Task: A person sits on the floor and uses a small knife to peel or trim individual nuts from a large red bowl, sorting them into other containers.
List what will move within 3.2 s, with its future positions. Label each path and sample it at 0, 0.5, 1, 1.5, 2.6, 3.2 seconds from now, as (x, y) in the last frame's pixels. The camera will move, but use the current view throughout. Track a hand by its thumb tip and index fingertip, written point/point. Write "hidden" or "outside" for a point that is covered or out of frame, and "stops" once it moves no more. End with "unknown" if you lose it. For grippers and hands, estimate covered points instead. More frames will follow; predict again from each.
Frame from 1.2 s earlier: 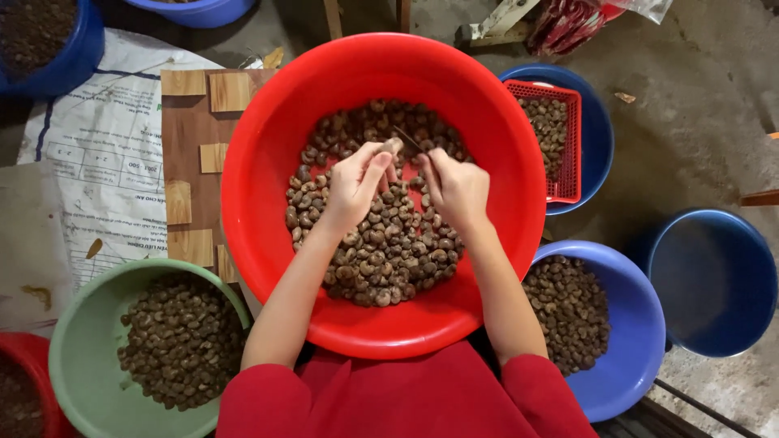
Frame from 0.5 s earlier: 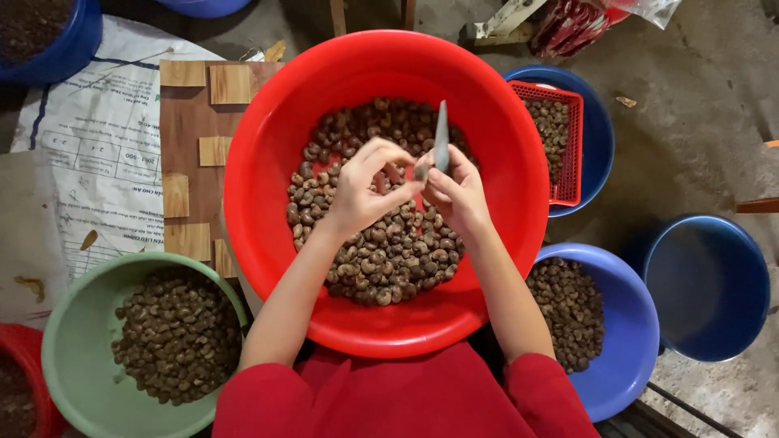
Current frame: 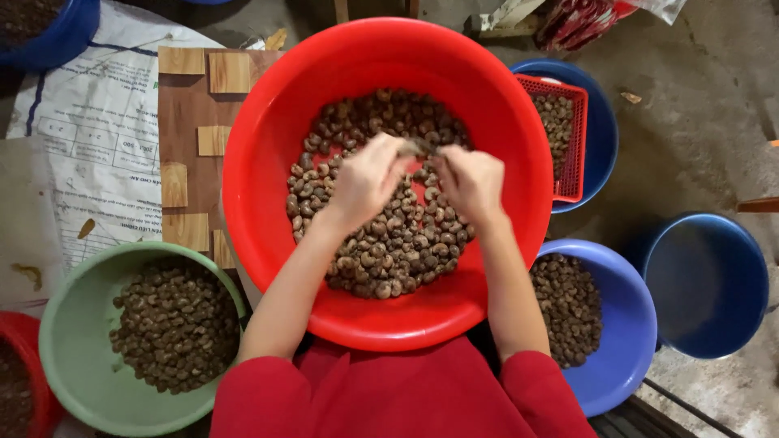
small dark-bladed knife: (430, 150) (453, 118) (638, 96) (494, 100) (422, 152) (443, 135)
brown cashew nut: hidden hidden hidden hidden (402, 144) (421, 170)
left hand: (410, 155)/(414, 147) (421, 156)/(418, 151) (382, 213)/(383, 204) (425, 183)/(411, 181) (400, 154)/(403, 139) (418, 174)/(423, 156)
right hand: (436, 158)/(441, 154) (435, 145)/(438, 133) (607, 99)/(650, 109) (477, 108)/(480, 116) (425, 160)/(429, 163) (432, 155)/(426, 154)

